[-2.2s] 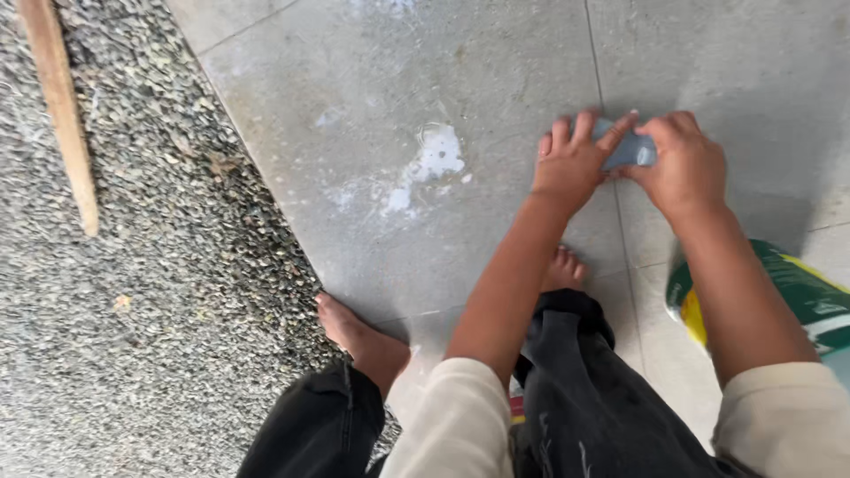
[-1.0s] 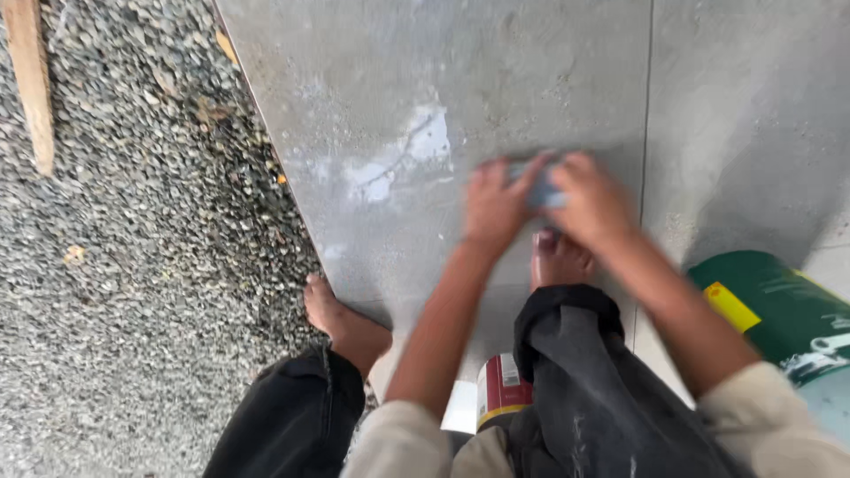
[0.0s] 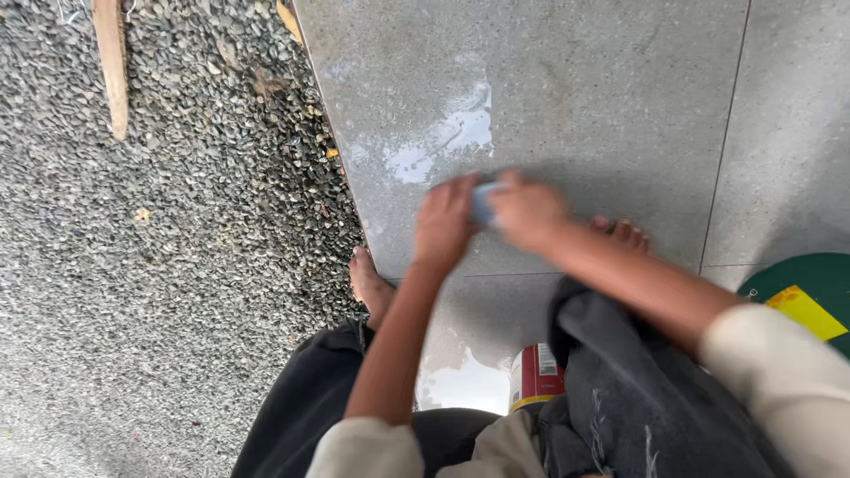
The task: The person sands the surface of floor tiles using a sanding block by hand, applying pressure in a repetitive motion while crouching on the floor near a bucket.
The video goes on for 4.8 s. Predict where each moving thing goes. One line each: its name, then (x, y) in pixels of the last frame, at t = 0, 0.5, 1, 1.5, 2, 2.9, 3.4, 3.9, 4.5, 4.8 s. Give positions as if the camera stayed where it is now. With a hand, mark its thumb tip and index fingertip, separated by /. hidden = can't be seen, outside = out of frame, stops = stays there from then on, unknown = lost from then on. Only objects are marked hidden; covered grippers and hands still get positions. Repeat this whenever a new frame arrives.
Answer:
light blue scrubbing block: (486, 203) (621, 181) (518, 215) (451, 239) (531, 161) (442, 152) (556, 112) (651, 113) (486, 221) (654, 148)
left hand: (478, 241)/(476, 182) (608, 225)/(605, 155) (507, 248)/(492, 195) (454, 273)/(432, 223) (519, 197)/(509, 141) (446, 188)/(411, 140) (538, 150)/(528, 87) (630, 157)/(618, 79) (492, 256)/(453, 210) (629, 186)/(644, 103)
right hand: (501, 227)/(504, 218) (636, 210)/(641, 167) (522, 267)/(539, 232) (441, 272)/(460, 247) (538, 189)/(558, 176) (455, 182)/(472, 166) (565, 136)/(594, 124) (656, 129)/(687, 116) (507, 259)/(499, 213) (672, 178)/(690, 155)

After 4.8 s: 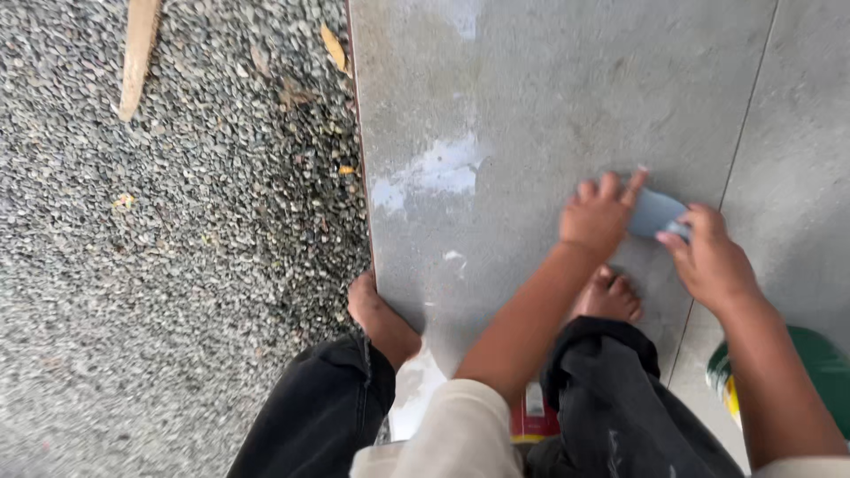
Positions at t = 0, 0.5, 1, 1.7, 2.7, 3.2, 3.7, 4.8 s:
light blue scrubbing block: (652, 214) (586, 200) (434, 200) (440, 223) (595, 242) (466, 243) (508, 245) (569, 247)
left hand: (626, 244)/(648, 174) (563, 231)/(564, 169) (427, 237)/(412, 179) (437, 256)/(421, 196) (573, 272)/(575, 207) (458, 275)/(437, 217) (509, 283)/(483, 228) (562, 283)/(545, 228)
right hand: (666, 242)/(681, 225) (596, 229)/(611, 209) (438, 231)/(456, 202) (448, 257)/(462, 229) (612, 276)/(625, 257) (476, 277)/(482, 250) (506, 276)/(524, 248) (576, 274)/(585, 261)

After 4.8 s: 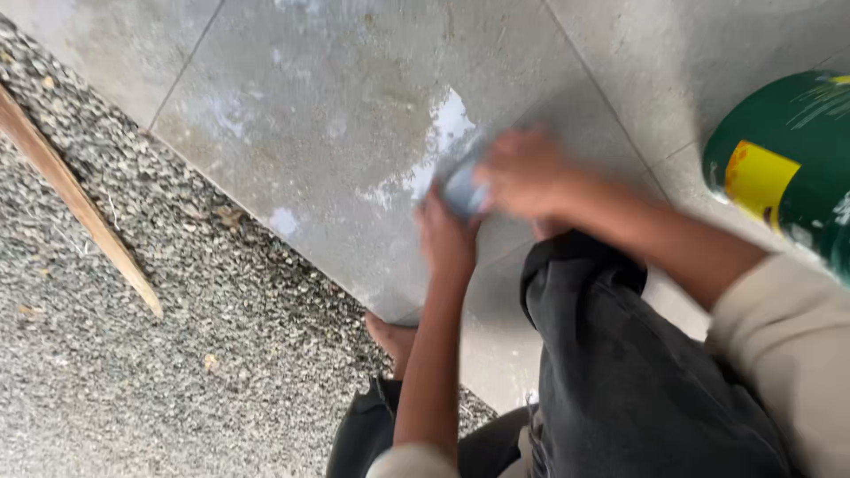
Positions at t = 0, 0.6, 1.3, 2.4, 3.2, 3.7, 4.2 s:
light blue scrubbing block: (464, 189) (452, 255) (453, 225) (458, 8) (455, 33) (457, 70) (355, 187)
left hand: (487, 220)/(436, 186) (479, 278)/(434, 256) (475, 246)/(434, 236) (485, 49)/outside (460, 89)/(419, 28) (442, 102)/(417, 64) (376, 215)/(335, 190)
right hand: (479, 211)/(487, 189) (470, 277)/(454, 251) (468, 257)/(469, 219) unknown

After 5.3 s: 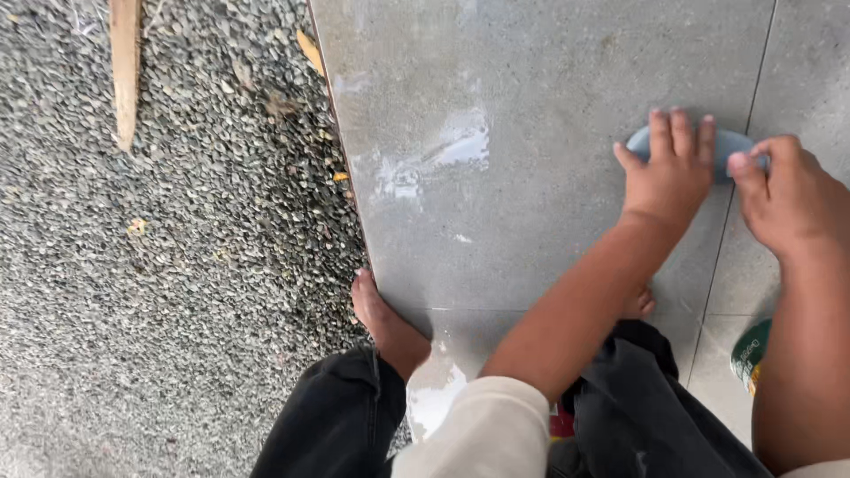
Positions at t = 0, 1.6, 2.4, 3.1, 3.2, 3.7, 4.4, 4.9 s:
light blue scrubbing block: (691, 151) (431, 198) (312, 10) outside (319, 15) (358, 106) (356, 102) (393, 188)
left hand: (685, 156)/(706, 118) (456, 219)/(401, 193) unknown
right hand: (721, 154)/(751, 155) (710, 257)/(702, 215) (321, 58)/(331, 53) (329, 6)/outside (348, 47)/(323, 3) (366, 96)/(366, 79) (342, 98)/(337, 80) (395, 185)/(377, 160)

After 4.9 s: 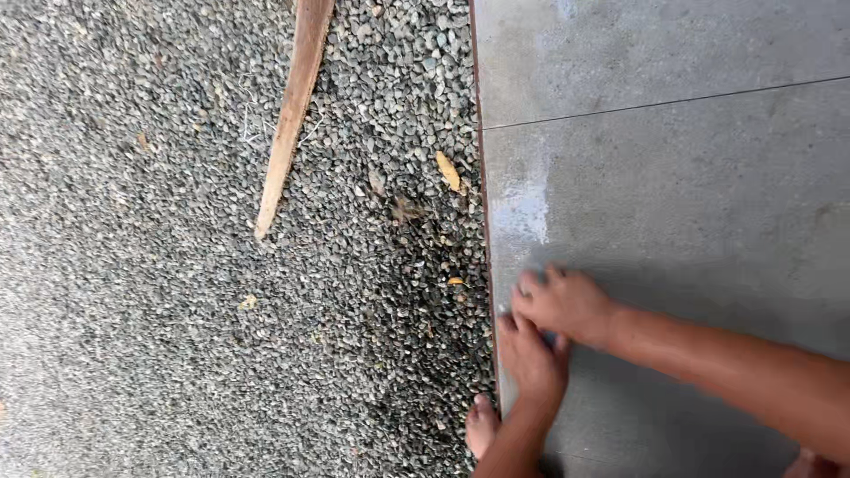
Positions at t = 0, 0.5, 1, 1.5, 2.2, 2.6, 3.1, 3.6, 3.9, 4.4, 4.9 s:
light blue scrubbing block: (542, 329) (540, 294) (493, 157) (514, 282) (520, 252) (510, 284) (481, 170) (582, 434) (593, 415) (596, 421) (595, 393)
left hand: (571, 338)/(525, 310) (567, 305)/(518, 272) (526, 184)/(470, 155) (540, 289)/(482, 264) (549, 258)/(493, 231) (546, 302)/(488, 264) (510, 191)/(463, 156) (614, 454)/(553, 416) (629, 448)/(567, 412) (615, 454)/(563, 421) (612, 424)/(569, 388)
right hand: (538, 322)/(524, 297) (515, 278)/(517, 250) (494, 178)/(472, 140) (508, 282)/(498, 259) (520, 256)/(511, 233) (520, 295)/(502, 270) (482, 188)/(477, 152) (674, 474)/(614, 413) outside outside outside

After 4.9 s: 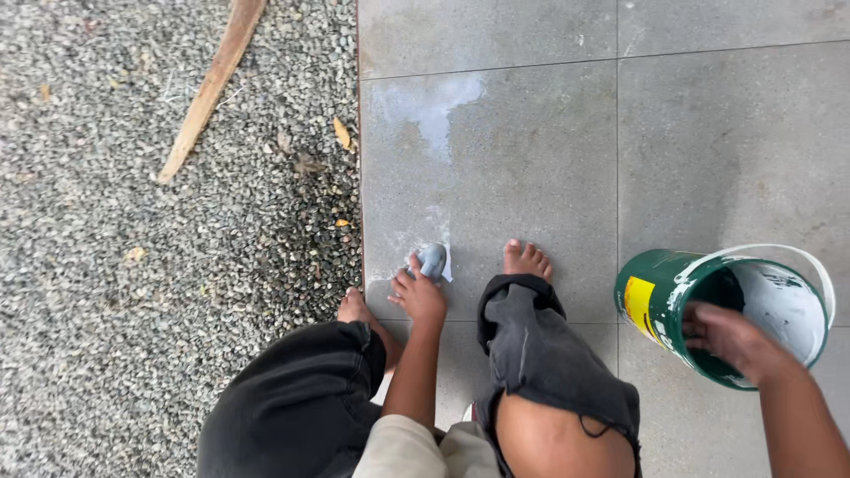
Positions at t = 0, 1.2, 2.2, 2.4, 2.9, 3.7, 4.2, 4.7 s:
light blue scrubbing block: (430, 264) (473, 195) (430, 187) (554, 155) (431, 183) (514, 179) (434, 232) (534, 187)
left hand: (442, 289)/(412, 260) (468, 228)/(468, 187) (443, 219)/(425, 184) (544, 188)/(545, 146) (440, 216)/(430, 175) (507, 216)/(506, 173) (433, 263)/(435, 220) (523, 214)/(529, 173)
right hand: (691, 314)/(674, 302) (559, 244)/(562, 228) (446, 207)/(443, 183) (559, 176)/(564, 151) (446, 209)/(446, 174) (531, 199)/(530, 175) (462, 245)/(453, 230) (553, 214)/(551, 187)

